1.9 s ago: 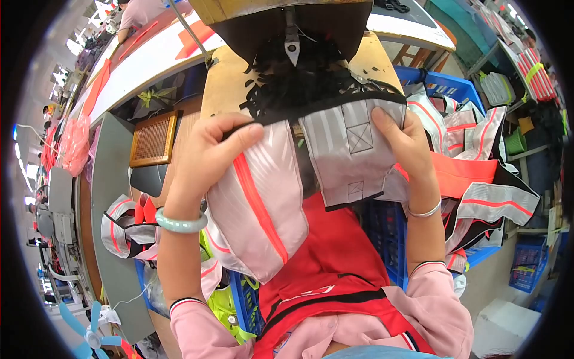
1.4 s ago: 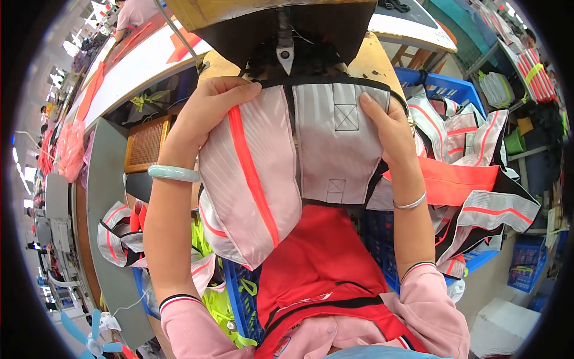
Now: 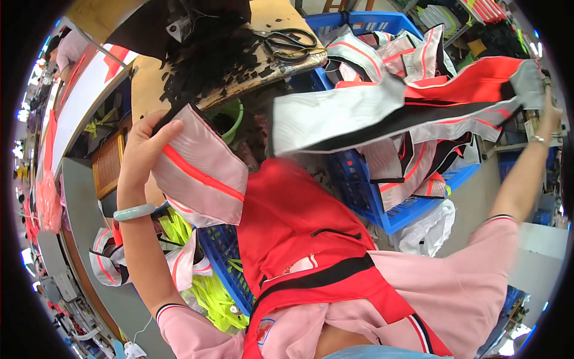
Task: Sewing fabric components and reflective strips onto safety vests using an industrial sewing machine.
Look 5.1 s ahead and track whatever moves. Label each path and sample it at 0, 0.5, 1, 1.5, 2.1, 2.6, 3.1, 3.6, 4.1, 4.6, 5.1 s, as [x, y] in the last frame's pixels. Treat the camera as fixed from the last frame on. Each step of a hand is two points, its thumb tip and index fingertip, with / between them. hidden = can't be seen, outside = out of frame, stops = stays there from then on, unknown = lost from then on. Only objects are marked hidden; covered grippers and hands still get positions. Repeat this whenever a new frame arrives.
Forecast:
grey and orange safety vest: [422, 103] [380, 95] [397, 93] [388, 81] [377, 63] stops
grey and orange safety vest: [199, 172] [201, 175] [198, 168] [196, 165] [189, 155] [186, 143] [184, 136] [184, 134] [186, 171] [226, 165] [197, 129]
left hand: [175, 129]/[177, 127] [172, 130]/[175, 127] [167, 131]/[167, 128] [182, 112]/[180, 105] [188, 87]/[188, 82] [179, 72]/[181, 70] [171, 62]/[174, 59] [168, 59]/[170, 54] [219, 95]/[220, 88] [203, 142]/[202, 133] [169, 78]/[169, 81]
right hand: [523, 69]/[535, 79] [355, 136]/[344, 112] [380, 109]/[381, 102] [374, 108]/[381, 104] [204, 68]/[206, 69] [194, 55]/[197, 59] [188, 45]/[188, 50] [190, 41]/[189, 45] [201, 139]/[195, 133] [232, 105]/[229, 96] [209, 52]/[212, 58]

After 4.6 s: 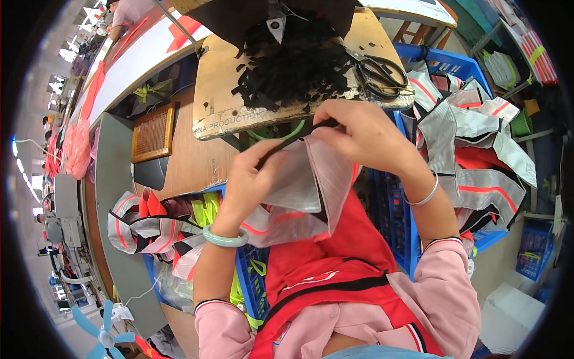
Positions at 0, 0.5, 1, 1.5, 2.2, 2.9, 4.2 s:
grey and orange safety vest: [300, 188] [281, 142] [278, 129] [257, 153] [310, 184] [297, 143] [273, 137]
left hand: [281, 156]/[282, 144] [260, 77]/[257, 77] [252, 55]/[252, 58] [271, 103]/[270, 98] [275, 146]/[271, 137] [242, 56]/[248, 61] [267, 76]/[265, 75]
right hand: [325, 131]/[324, 120] [312, 64]/[312, 69] [301, 43]/[300, 48] [293, 154]/[290, 141] [329, 114]/[328, 106] [297, 48]/[300, 55] [295, 59]/[297, 63]

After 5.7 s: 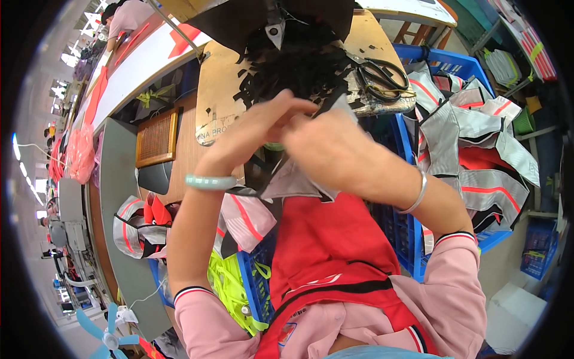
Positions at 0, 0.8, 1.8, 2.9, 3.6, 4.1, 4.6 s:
grey and orange safety vest: [300, 178] [296, 138] [293, 140] [346, 134] [346, 118] [477, 177] [488, 179]
grey and orange safety vest: [244, 222] [244, 222] [244, 222] [254, 153] [249, 139] [254, 197] [351, 235]
left hand: [302, 125]/[309, 121] [253, 93]/[250, 97] [237, 89]/[236, 95] [251, 88]/[252, 89] [246, 57]/[251, 65] [239, 153]/[239, 156] [365, 187]/[361, 177]
right hand: [301, 156]/[299, 148] [306, 62]/[310, 61] [330, 74]/[327, 71] [373, 66]/[358, 68] [359, 42]/[350, 43] unknown

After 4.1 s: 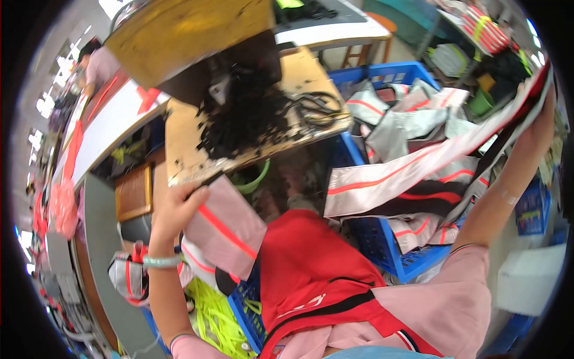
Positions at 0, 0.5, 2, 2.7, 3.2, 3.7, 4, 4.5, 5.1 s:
grey and orange safety vest: [224, 229] [309, 245] [258, 203] [243, 177] [243, 188] [239, 184] [237, 180] [242, 172] [253, 181]
left hand: [206, 193]/[207, 196] [311, 202]/[307, 195] [228, 155]/[226, 152] [201, 120]/[206, 121] [206, 134]/[209, 131] [221, 134]/[219, 131] [215, 128]/[215, 125] [210, 123]/[212, 119] [230, 155]/[229, 146]
right hand: [545, 83]/[538, 69] [401, 169]/[392, 134] [265, 136]/[265, 134] [237, 105]/[236, 107] [249, 119]/[247, 128] [243, 112]/[247, 117] [237, 106]/[238, 111] [234, 102]/[233, 103] [249, 164]/[256, 158]

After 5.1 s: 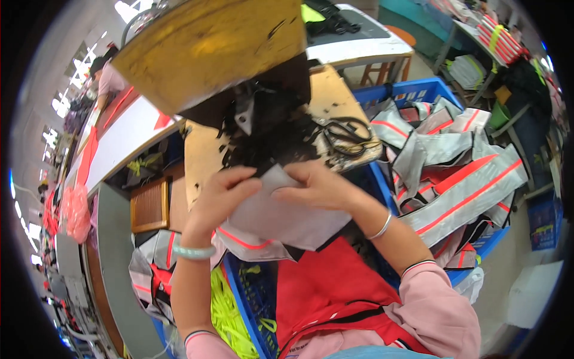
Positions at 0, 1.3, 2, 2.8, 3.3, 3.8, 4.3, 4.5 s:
grey and orange safety vest: [283, 215] [282, 221] [280, 204] [281, 200] [336, 239] [307, 288] [294, 241] [285, 218]
left hand: [257, 186]/[255, 175] [254, 169]/[246, 160] [240, 139]/[240, 137] [234, 146]/[235, 145] [314, 229]/[302, 229] [265, 272]/[262, 257] [257, 204]/[255, 200] [249, 176]/[246, 175]
right hand: [278, 197]/[284, 189] [281, 151]/[283, 147] [266, 127]/[268, 125] [283, 130]/[283, 129] [266, 256]/[259, 247] [299, 268]/[300, 250] [299, 189]/[299, 180] [289, 163]/[291, 156]

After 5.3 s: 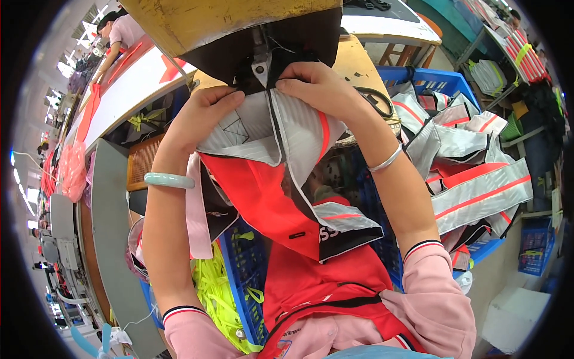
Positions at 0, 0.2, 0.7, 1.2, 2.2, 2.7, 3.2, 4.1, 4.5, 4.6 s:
grey and orange safety vest: [278, 166] [279, 168] [280, 209] [330, 251] [320, 161] [401, 202] [474, 174] [457, 163] stops
grey and orange safety vest: [205, 211] [205, 211] [205, 211] [236, 252] [234, 169] [227, 209] [215, 270] [291, 281] [304, 243] [301, 237]
left hand: [240, 97]/[241, 100] [240, 96]/[243, 99] [244, 144]/[246, 138] [262, 206]/[255, 195] [249, 92]/[249, 97] [248, 161]/[246, 160] [351, 221]/[343, 214] [298, 196]/[308, 181] [281, 196]/[280, 188] [276, 180]/[272, 171]
right hand: [281, 86]/[281, 87] [281, 84]/[282, 86] [300, 152]/[290, 125] [356, 180]/[344, 170] [338, 89]/[328, 92] [497, 135]/[491, 117] [545, 108]/[550, 99] [329, 203]/[333, 162] [317, 181]/[318, 173] [319, 156]/[317, 150]

